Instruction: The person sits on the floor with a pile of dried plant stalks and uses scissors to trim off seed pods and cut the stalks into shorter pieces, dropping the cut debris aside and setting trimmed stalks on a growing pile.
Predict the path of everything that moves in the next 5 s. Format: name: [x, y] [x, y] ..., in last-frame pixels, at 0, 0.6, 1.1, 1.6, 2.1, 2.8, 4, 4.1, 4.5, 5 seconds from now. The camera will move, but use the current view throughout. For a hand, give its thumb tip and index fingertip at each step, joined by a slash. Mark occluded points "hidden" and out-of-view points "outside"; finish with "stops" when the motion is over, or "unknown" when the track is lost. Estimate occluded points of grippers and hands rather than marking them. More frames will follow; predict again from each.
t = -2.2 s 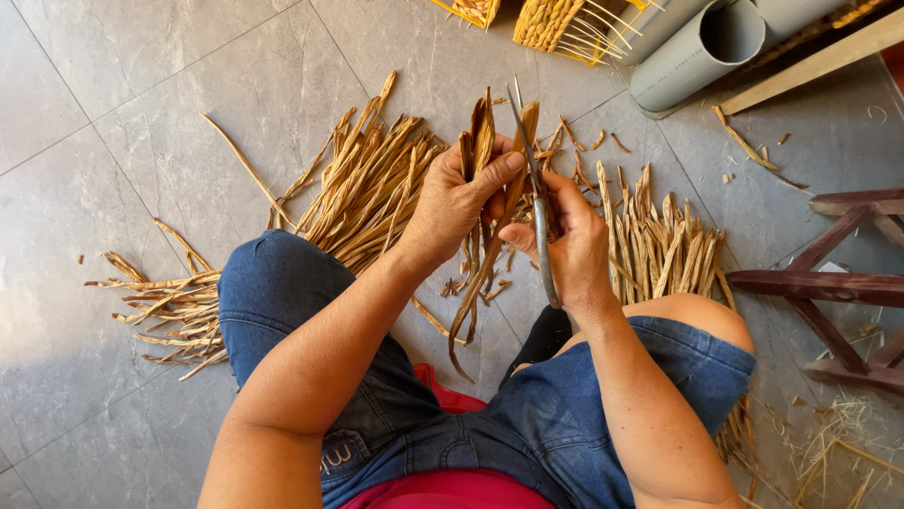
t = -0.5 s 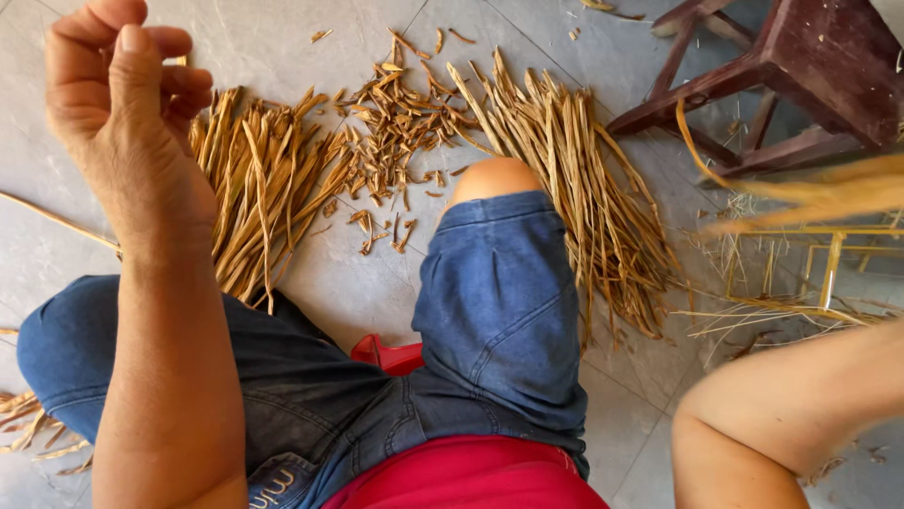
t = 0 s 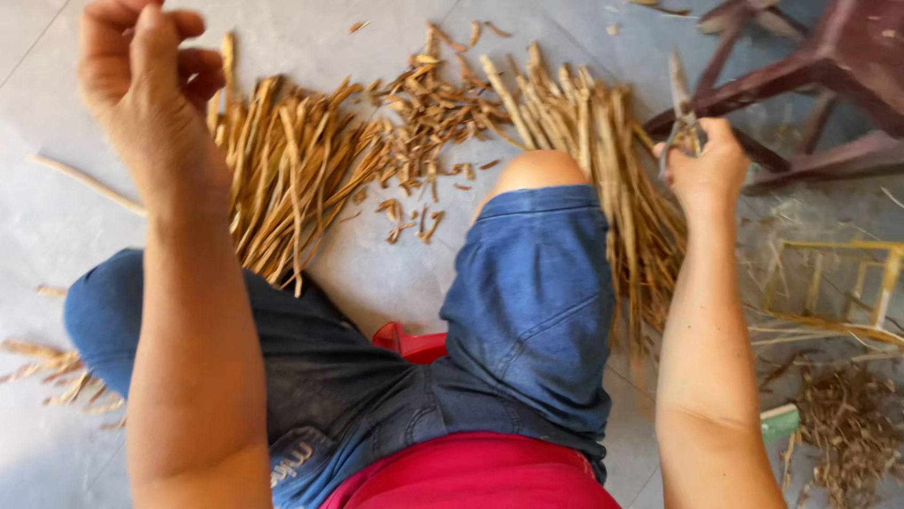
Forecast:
metal scissors: [684, 120] [426, 34] [429, 10] [423, 6] outside [389, 37] [416, 95] [414, 92] [417, 85] [455, 38]
bunch of dried stalks: hidden hidden [231, 187] [220, 168] [241, 42] [351, 94] [275, 76] [263, 78] [298, 84] [268, 80]
left hand: [156, 12]/[157, 22] [209, 65]/[208, 72] [241, 172]/[225, 174] [219, 140]/[215, 146] [252, 22]/[263, 19] [365, 87]/[388, 77] [296, 64]/[300, 43] [284, 60]/[290, 39] [319, 71]/[329, 59] [289, 61]/[309, 58]
right hand: [673, 145]/[690, 129] [410, 53]/[412, 8] [425, 60]/[431, 19] [419, 56]/[423, 15] [392, 33]/[403, 12] [373, 90]/[378, 36] [410, 155]/[411, 89] [408, 154]/[408, 87] [406, 148]/[405, 90] [428, 98]/[430, 72]

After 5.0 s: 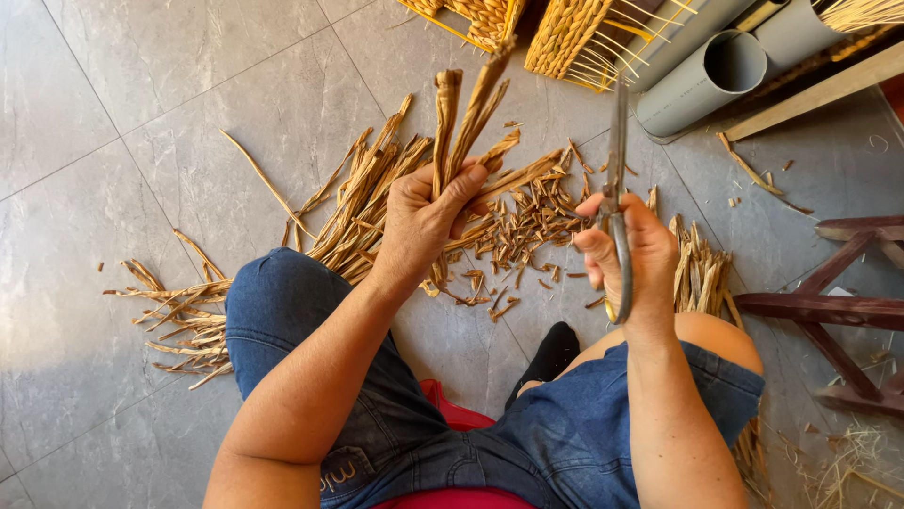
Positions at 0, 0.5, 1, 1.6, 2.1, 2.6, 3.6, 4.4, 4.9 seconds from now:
metal scissors: [616, 201] [574, 217] [599, 209] [592, 222] [576, 235] [578, 232] [610, 196] [564, 226] [523, 217]
bunch of dried stalks: [452, 177] [458, 184] [472, 191] [486, 211] [475, 207] [483, 215] [480, 210] [489, 224] [481, 182]
left hand: [477, 171]/[488, 169] [485, 180]/[495, 177] [493, 191]/[508, 208] [505, 215]/[485, 251] [493, 192]/[503, 187] [505, 214]/[507, 178] [503, 204]/[510, 200] [505, 210]/[523, 228] [499, 164]/[523, 171]
right hand: [575, 239]/[579, 213] [545, 262]/[556, 222] [564, 254]/[578, 207] [559, 261]/[577, 222] [551, 278]/[566, 228] [552, 275]/[567, 225] [573, 233]/[592, 196] [550, 265]/[564, 208] [476, 261]/[503, 229]

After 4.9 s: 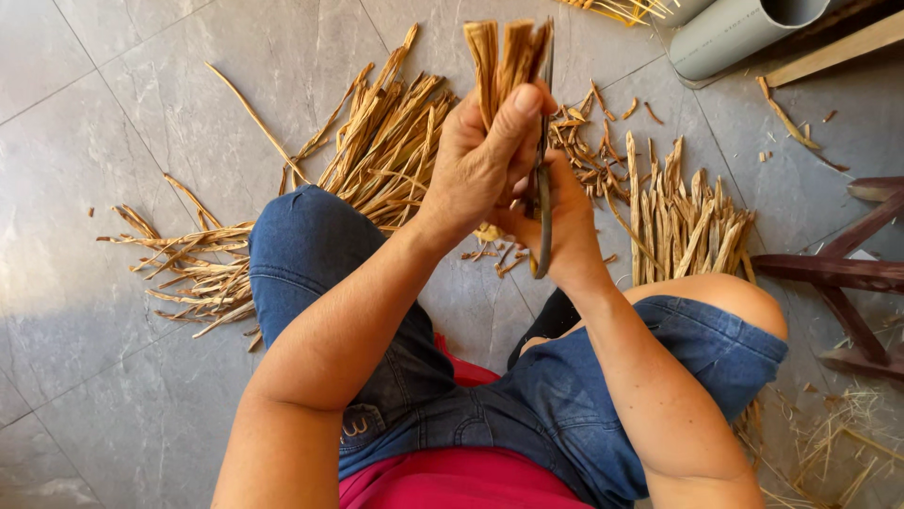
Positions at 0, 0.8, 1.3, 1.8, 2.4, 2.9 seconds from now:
metal scissors: [544, 163] [713, 253] [789, 294] [762, 141] [616, 117] [606, 117]
bunch of dried stalks: [501, 120] outside [706, 323] hidden hidden hidden
left hand: [526, 97]/[551, 108] [445, 76]/[458, 70] [426, 81]/[438, 75] [387, 32]/[383, 48] [364, 175]/[349, 158] [355, 154]/[349, 159]
right hand: [490, 211]/[521, 176] outside [758, 314]/[793, 308] [711, 171]/[745, 135] [598, 157]/[610, 126] [586, 152]/[602, 121]

